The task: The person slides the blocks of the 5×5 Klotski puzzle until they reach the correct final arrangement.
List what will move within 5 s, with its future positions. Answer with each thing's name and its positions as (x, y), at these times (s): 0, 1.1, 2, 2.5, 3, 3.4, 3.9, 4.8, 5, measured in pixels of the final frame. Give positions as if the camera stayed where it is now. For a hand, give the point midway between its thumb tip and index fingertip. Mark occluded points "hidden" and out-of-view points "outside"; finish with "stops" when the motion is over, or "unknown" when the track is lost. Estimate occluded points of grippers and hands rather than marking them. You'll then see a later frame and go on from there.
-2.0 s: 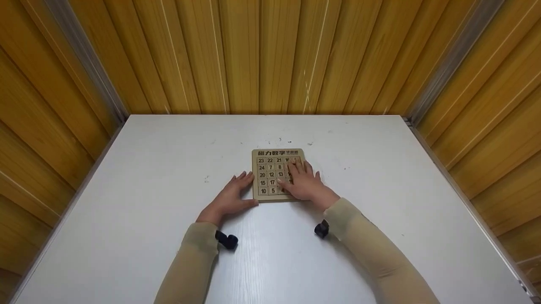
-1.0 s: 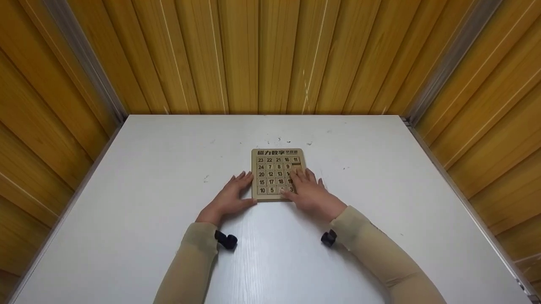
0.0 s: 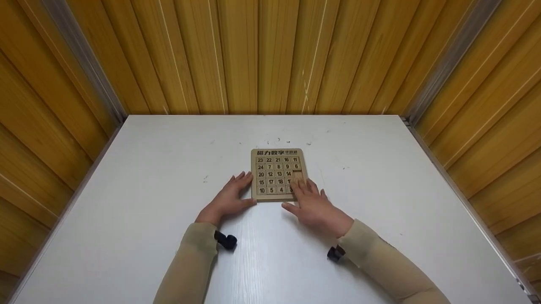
right hand: (292, 194) (292, 199) (291, 197) (282, 205) unknown

